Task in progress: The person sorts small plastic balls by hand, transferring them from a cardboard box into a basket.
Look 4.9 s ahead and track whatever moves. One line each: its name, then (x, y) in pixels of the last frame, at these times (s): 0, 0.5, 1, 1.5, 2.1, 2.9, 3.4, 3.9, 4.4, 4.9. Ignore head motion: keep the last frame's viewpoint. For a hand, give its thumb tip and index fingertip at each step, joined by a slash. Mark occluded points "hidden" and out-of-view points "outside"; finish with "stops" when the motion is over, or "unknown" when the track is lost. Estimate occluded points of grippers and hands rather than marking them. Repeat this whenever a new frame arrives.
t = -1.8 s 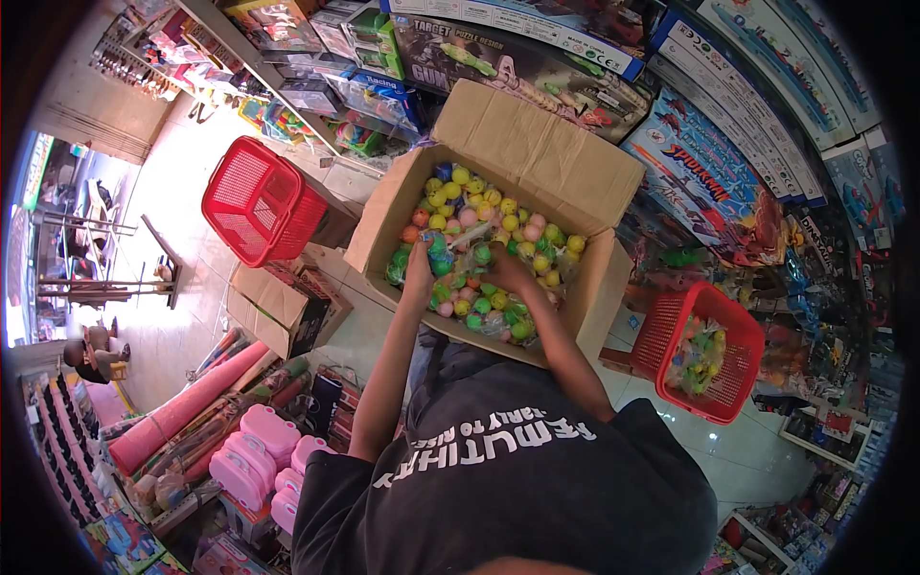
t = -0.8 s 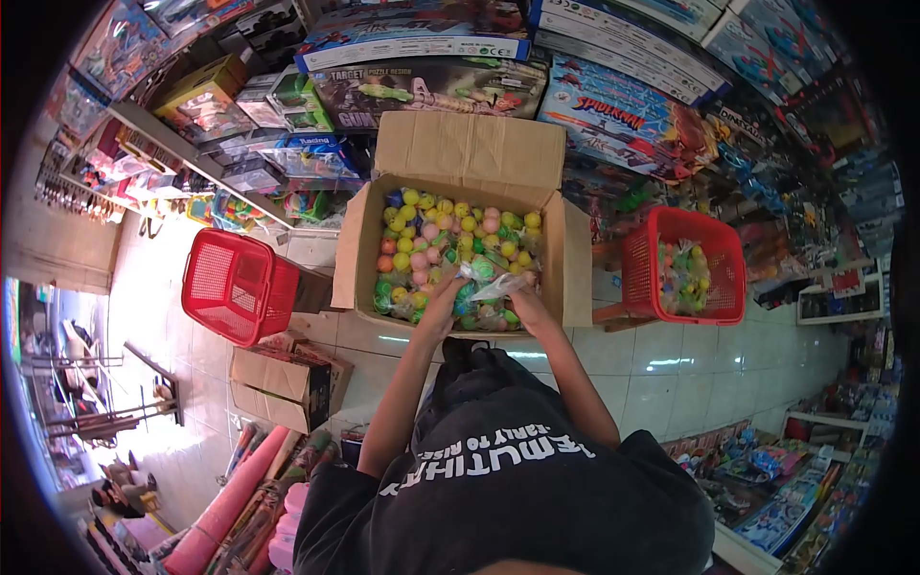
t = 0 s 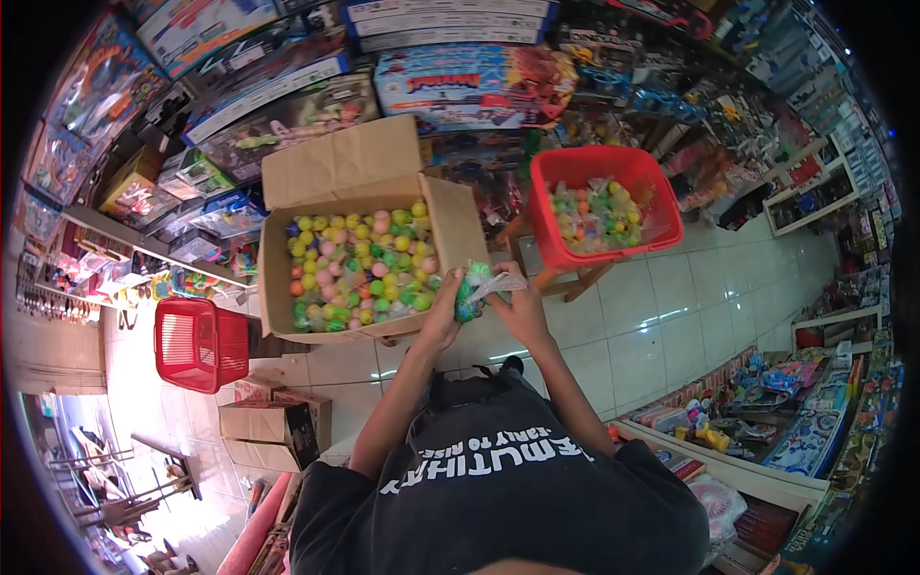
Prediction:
bag of blue-green patterned balls: (467, 299) (576, 297) (610, 254) (606, 212) (609, 214) (616, 231) (616, 234) (618, 233) (617, 232) hidden
bag of bright green balls: (482, 276) (623, 282) (654, 257) (647, 220) (625, 243) (627, 243) (627, 244) (634, 236) (631, 238) (627, 244)
left hand: (461, 277)/(470, 273) (566, 267)/(586, 283) (600, 228)/(612, 241) (598, 197)/(606, 203) (604, 201)/(607, 204) (618, 214)/(616, 217) (618, 218)/(615, 222) (622, 222)/(625, 229) (615, 202)/(614, 205) (627, 220)/(619, 200)
right hand: (491, 295)/(497, 267) (633, 284)/(632, 278) (663, 260)/(661, 252) (651, 213)/(655, 212) (630, 241)/(631, 235) (637, 236)/(635, 236) (638, 255)/(632, 251) (640, 248)/(628, 235) (636, 249)/(625, 237) (630, 238)/(630, 227)

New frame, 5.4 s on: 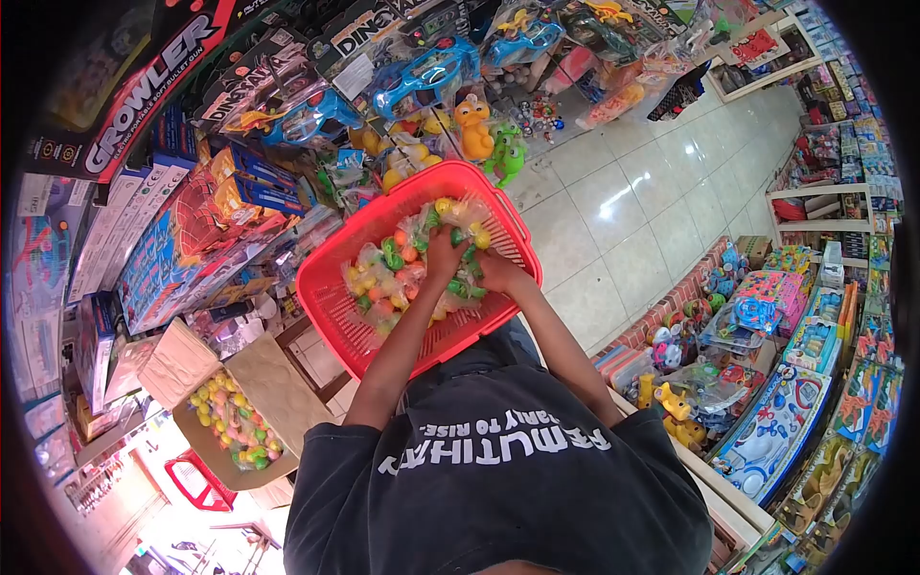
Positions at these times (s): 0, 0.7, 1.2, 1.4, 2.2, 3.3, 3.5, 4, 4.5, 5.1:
bag of orange balls: hidden hidden hidden hidden hidden (263, 427) (263, 427) (263, 427) (263, 427) (241, 440)
left hand: (469, 241)/(454, 226) (463, 257)/(452, 234) (427, 322)/(434, 318) (438, 365)/(449, 367) (412, 434)/(415, 429) (294, 509)/(291, 501) (252, 509)/(247, 501) (247, 455)/(241, 446) (250, 441)/(245, 432) (249, 454)/(232, 437)
right hand: (477, 284)/(475, 256) (482, 275)/(476, 257) (478, 323)/(468, 312) (493, 359)/(484, 357) (476, 375)/(478, 372) (293, 515)/(290, 508) (255, 488)/(252, 482) (270, 433)/(263, 420) (263, 430)/(259, 420) (235, 432)/(248, 432)

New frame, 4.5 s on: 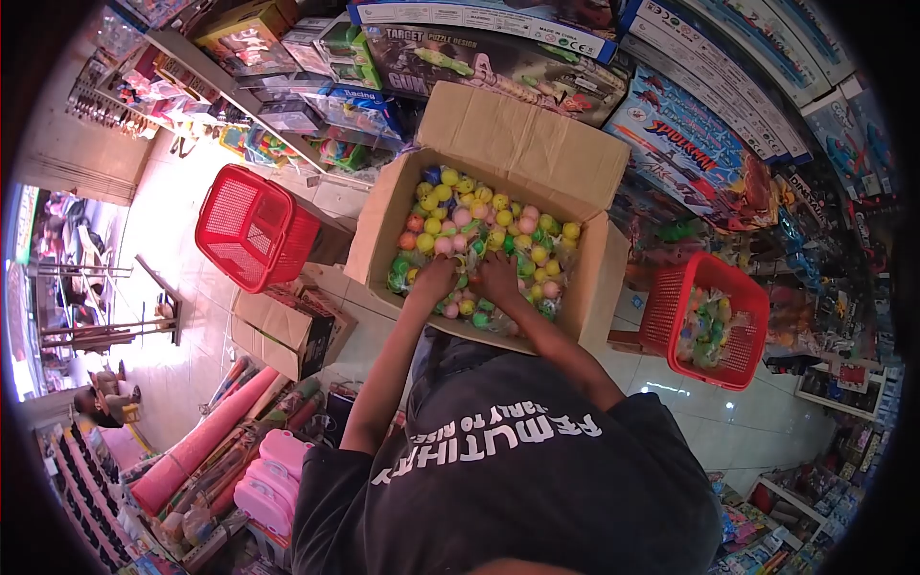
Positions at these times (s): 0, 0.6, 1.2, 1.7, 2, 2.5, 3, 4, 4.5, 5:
bag of orange balls: (477, 280) (481, 270) (417, 230) (415, 231) (419, 235) (450, 258) (547, 312) (687, 395) (716, 341) (700, 315)
bag of pink and yellow balls: hidden hidden hidden (484, 223) (481, 231) (498, 269) (572, 339) (704, 413) (752, 359) (737, 309)
left hand: (454, 277)/(458, 263) (480, 291)/(481, 257) (424, 234)/(422, 220) (423, 231)/(425, 226) (429, 235)/(432, 236) (453, 253)/(459, 249) (566, 321)/(566, 307) (704, 400)/(703, 394) (731, 331)/(730, 330) (714, 300)/(712, 306)
right hand: (474, 283)/(483, 271) (492, 257)/(488, 271) (471, 228)/(471, 208) (483, 232)/(486, 219) (477, 235)/(483, 221) (504, 265)/(512, 267) (579, 340)/(585, 326) (703, 414)/(704, 406) (749, 361)/(749, 365) (736, 312)/(737, 308)

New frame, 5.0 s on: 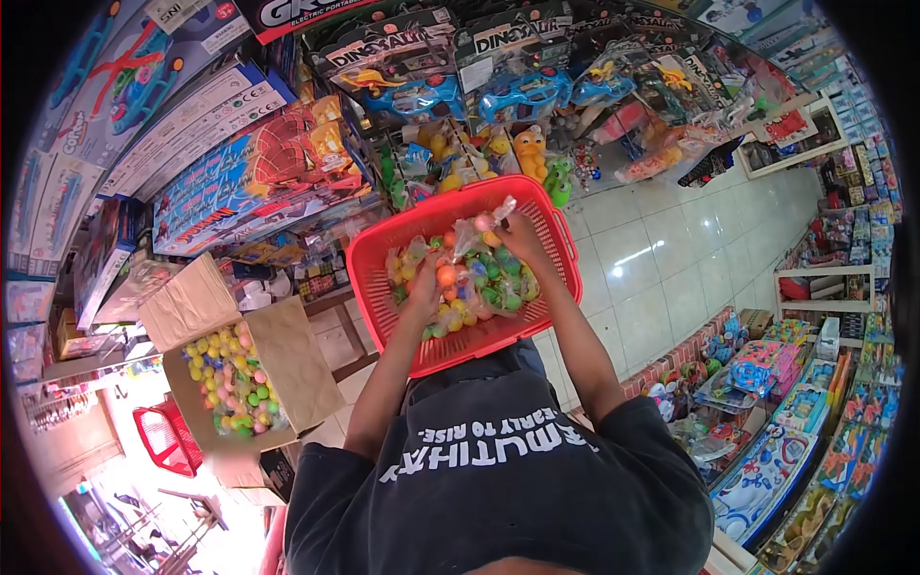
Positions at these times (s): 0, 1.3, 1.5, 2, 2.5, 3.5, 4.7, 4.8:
bag of orange balls: (446, 275) (464, 255) (461, 260) (458, 274) (458, 274) (458, 274) hidden hidden
left hand: (438, 252)/(446, 256) (465, 238)/(465, 233) (454, 240)/(453, 238) (491, 284)/(486, 276) (498, 319)/(503, 281) (492, 309)/(493, 279) (454, 412)/(450, 409) (446, 417)/(442, 414)
right hand: (493, 230)/(496, 221) (503, 274)/(496, 244) (507, 270)/(502, 244) (518, 299)/(515, 288) (515, 302)/(513, 290) (519, 300)/(515, 287) (496, 397)/(498, 394) (492, 395)/(493, 393)

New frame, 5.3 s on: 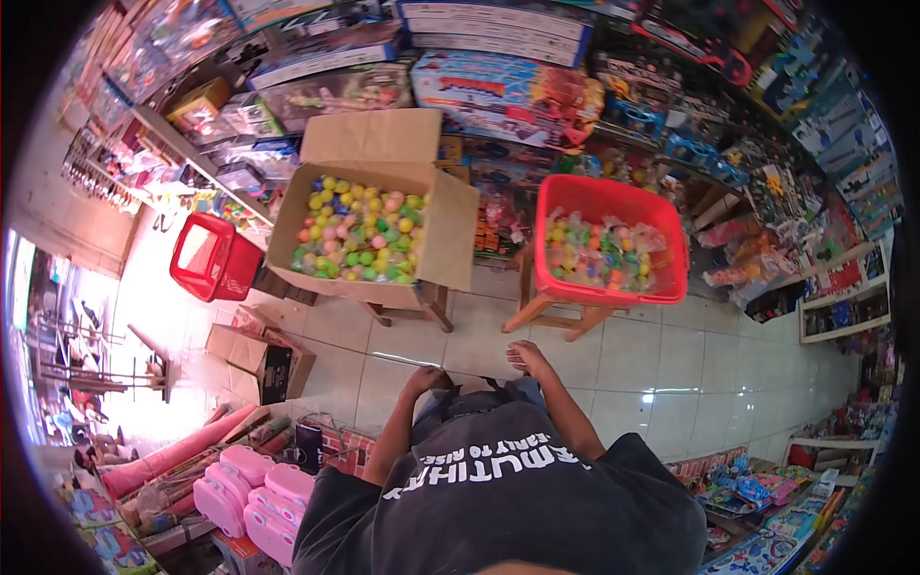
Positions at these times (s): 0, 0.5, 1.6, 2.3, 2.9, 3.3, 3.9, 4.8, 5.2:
bag of yellow balls: hidden hidden (369, 259) (370, 240) (361, 222) (356, 219) (362, 231) (498, 324) (555, 324)
bag of yellow balls: hidden hidden hidden hidden (401, 218) (390, 221) (375, 221) (523, 326) (577, 332)
left hand: (442, 369)/(441, 376) (371, 343)/(374, 341) (373, 263)/(376, 264) (371, 231)/(372, 236) (365, 231)/(363, 218) (356, 223)/(362, 219) (366, 231)/(375, 221) (515, 327)/(526, 312) (573, 329)/(574, 313)
right hand: (510, 344)/(509, 347) (406, 328)/(405, 333) (388, 273)/(379, 254) (378, 250)/(371, 234) (401, 226)/(403, 214) (392, 223)/(399, 216) (370, 237)/(379, 228) (538, 326)/(540, 317) (592, 335)/(591, 332)

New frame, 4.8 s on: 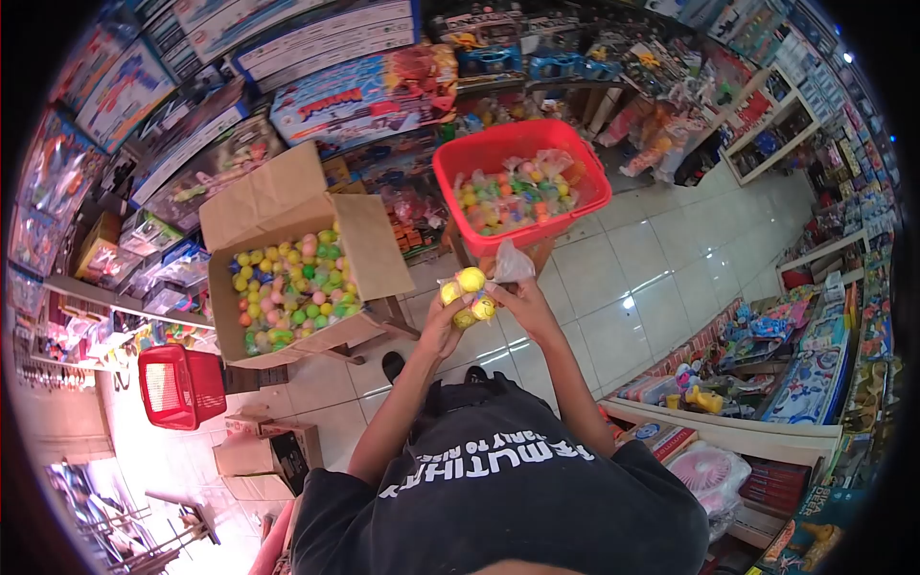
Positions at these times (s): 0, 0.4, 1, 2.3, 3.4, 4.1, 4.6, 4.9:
bag of yellow balls: (456, 302) (506, 276) (527, 179) (498, 177) (516, 168) stops
bag of yellow balls: (479, 292) (531, 272) (549, 186) (529, 191) (533, 187) stops
left hand: (472, 296)/(475, 278) (525, 271)/(519, 258) (548, 181)/(537, 173) (508, 173)/(501, 171) (525, 173)/(510, 164) (526, 188)/(513, 169) stops
right hand: (492, 285)/(490, 275) (546, 267)/(543, 266) (559, 187)/(554, 185) (542, 192)/(539, 185) (542, 211)/(539, 194) (539, 204)/(535, 200) (543, 199)/(539, 193) (548, 197)/(544, 193)

